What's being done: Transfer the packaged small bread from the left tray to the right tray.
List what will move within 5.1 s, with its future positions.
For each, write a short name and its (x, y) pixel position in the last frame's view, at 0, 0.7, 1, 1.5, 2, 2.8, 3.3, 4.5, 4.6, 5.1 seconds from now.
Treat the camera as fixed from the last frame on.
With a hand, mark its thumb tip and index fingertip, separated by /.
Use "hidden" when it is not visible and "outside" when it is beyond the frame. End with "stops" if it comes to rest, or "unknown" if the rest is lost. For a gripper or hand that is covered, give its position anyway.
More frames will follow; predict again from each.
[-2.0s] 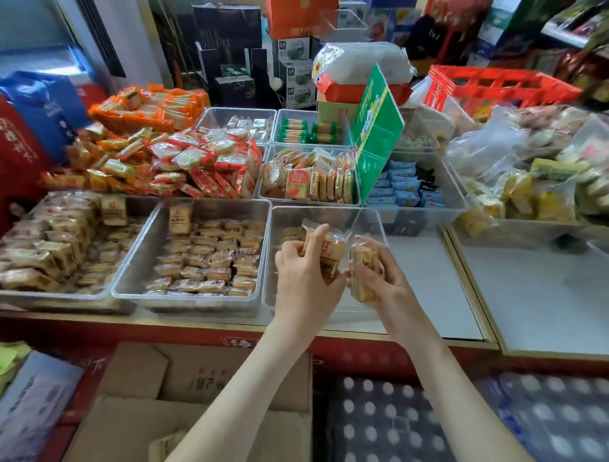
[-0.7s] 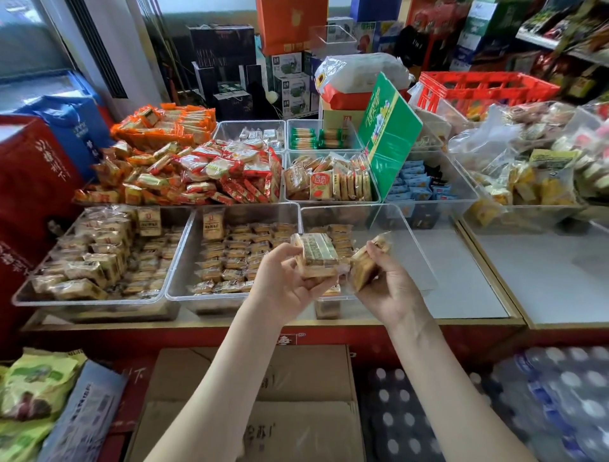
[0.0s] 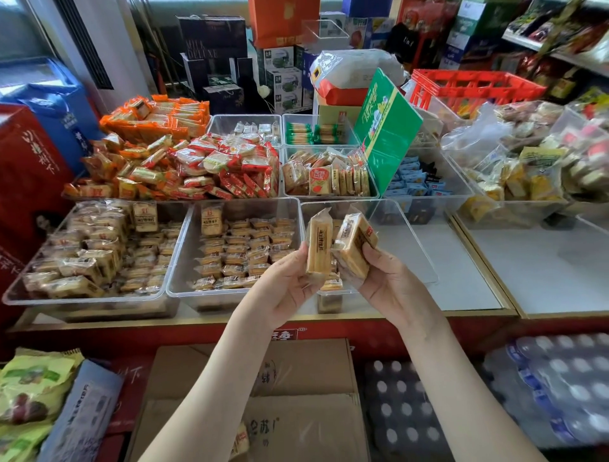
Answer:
wrapped small bread packet: (353, 245) (359, 247) (377, 246) (366, 239) (351, 265) hidden hidden (352, 263) hidden hidden
wrapped small bread packet: (320, 245) (337, 257) (343, 260) (305, 236) (298, 262) (363, 243) (367, 256) (354, 283) stops
left hand: (308, 245)/(329, 249) (340, 257)/(323, 235) (334, 265)/(342, 230) (313, 233)/(319, 240) (309, 253)/(296, 261) (364, 247)/(350, 243) (360, 279)/(370, 260) (261, 293)/(260, 269) (232, 271)/(229, 248) (224, 225)/(212, 205)
right hand: (360, 247)/(342, 236) (352, 252)/(347, 232) (364, 260)/(365, 229) (364, 235)/(362, 234) (340, 273)/(364, 260) (377, 236)/(364, 229) (378, 249)/(363, 250) (345, 267)/(358, 239) (335, 244)/(350, 218) (268, 238)/(262, 216)

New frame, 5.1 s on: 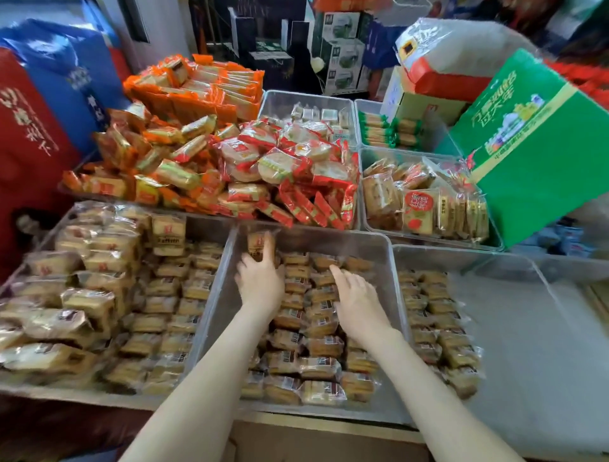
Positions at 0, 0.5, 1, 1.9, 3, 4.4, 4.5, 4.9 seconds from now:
wrapped small bread packet: (260, 245) (277, 257) (368, 339) outside outside (546, 387) (544, 381) (501, 409)
left hand: (278, 264)/(263, 231) (281, 281)/(270, 233) (364, 360)/(340, 311) outside outside (580, 417)/(508, 365) (546, 413)/(511, 371) (474, 419)/(432, 381)
right hand: (340, 295)/(335, 259) (314, 312)/(314, 271) (392, 332)/(376, 325) outside/(564, 446) outside (527, 412)/(530, 372) (524, 403)/(527, 368) (510, 425)/(503, 397)

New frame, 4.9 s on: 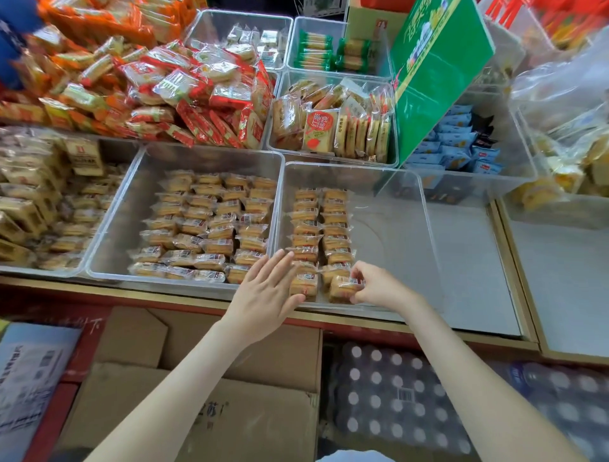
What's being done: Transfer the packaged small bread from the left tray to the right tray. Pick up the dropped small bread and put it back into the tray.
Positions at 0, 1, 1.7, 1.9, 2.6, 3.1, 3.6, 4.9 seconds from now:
wrapped small bread packet: (345, 288) hidden (330, 285) stops
wrapped small bread packet: (183, 411) (183, 411) (183, 411) (183, 411) hidden hidden hidden outside
wrapped small bread packet: hidden hidden hidden hidden hidden (203, 263) (133, 355) outside
wrapped small bread packet: hidden hidden hidden hidden hidden (208, 246) (144, 338) outside
left hand: (304, 288)/(293, 268) (171, 254)/(177, 226) (196, 247)/(203, 214) (203, 253)/(210, 215) (193, 243)/(204, 221) (199, 289)/(196, 233) (156, 375)/(114, 336) outside
right hand: (351, 300)/(351, 280) (241, 253)/(232, 216) (248, 235)/(239, 231) (236, 239)/(232, 228) (234, 268)/(233, 240) (192, 275)/(205, 226) (103, 384)/(127, 315) outside

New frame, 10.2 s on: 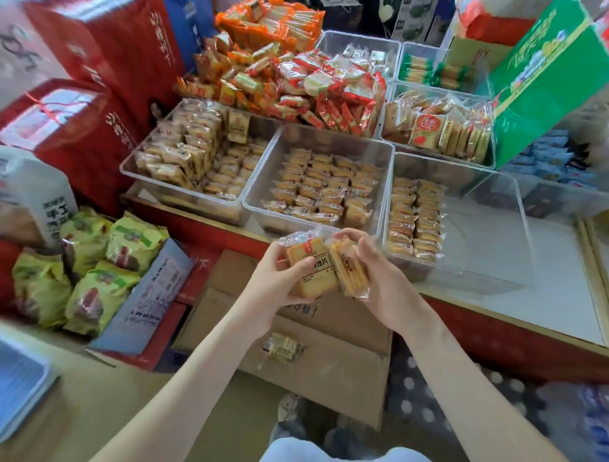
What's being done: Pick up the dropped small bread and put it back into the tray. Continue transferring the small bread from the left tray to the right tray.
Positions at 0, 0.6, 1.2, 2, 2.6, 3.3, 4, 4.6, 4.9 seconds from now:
wrapped small bread packet: (310, 266) (255, 318) (361, 276) (467, 211) (450, 202) stops
wrapped small bread packet: (349, 268) (324, 333) (326, 352) stops
bunch of wrapped bread packets: hidden hidden hidden hidden hidden (356, 195) (355, 178) (360, 186) (364, 205)
left hand: (314, 258)/(305, 249) (256, 315)/(247, 308) (368, 283)/(361, 270) (439, 220)/(433, 218) (434, 215)/(431, 196) (315, 196)/(313, 171) (349, 203)/(354, 157) (376, 208)/(354, 186) (335, 202)/(339, 193)
right hand: (347, 230)/(325, 241) (317, 333)/(317, 321) (370, 268)/(362, 261) (474, 220)/(473, 211) (449, 210)/(464, 199) (352, 216)/(347, 188) (355, 198)/(351, 151) (348, 180)/(375, 166) (390, 197)/(395, 189)

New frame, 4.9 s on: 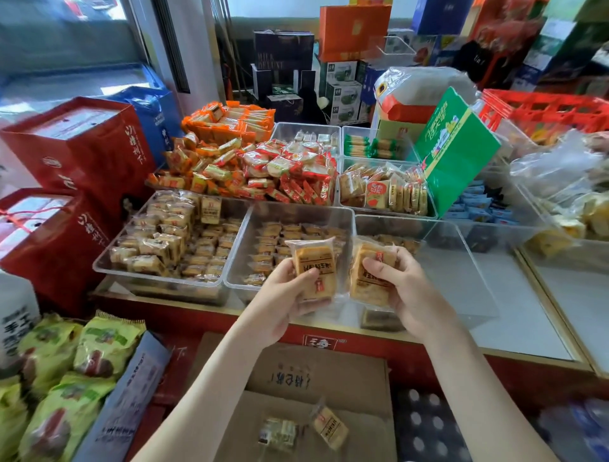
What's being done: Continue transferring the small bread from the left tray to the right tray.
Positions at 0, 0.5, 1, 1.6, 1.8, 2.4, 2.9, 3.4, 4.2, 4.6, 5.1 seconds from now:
bunch of wrapped bread packets: (343, 271) (339, 277) (343, 293) (339, 269) (341, 270) (355, 273) (364, 272) (358, 266) (383, 286) (392, 311) (396, 304)
left hand: (318, 272)/(319, 263) (353, 295)/(332, 271) (356, 314)/(337, 285) (350, 271)/(346, 265) (345, 268)/(345, 264) (365, 292)/(344, 275) (337, 265)/(347, 262) (348, 260)/(355, 251) (381, 307)/(386, 276) (383, 340)/(395, 307) (387, 332)/(390, 300)
right hand: (364, 263)/(365, 253) (360, 260)/(361, 267) (371, 266)/(368, 277) (367, 287)/(366, 275) (368, 293)/(372, 276) (367, 268)/(371, 257) (403, 260)/(370, 262) (395, 287)/(393, 267) (413, 261)/(393, 241) (401, 283)/(393, 273) (397, 287)/(405, 282)

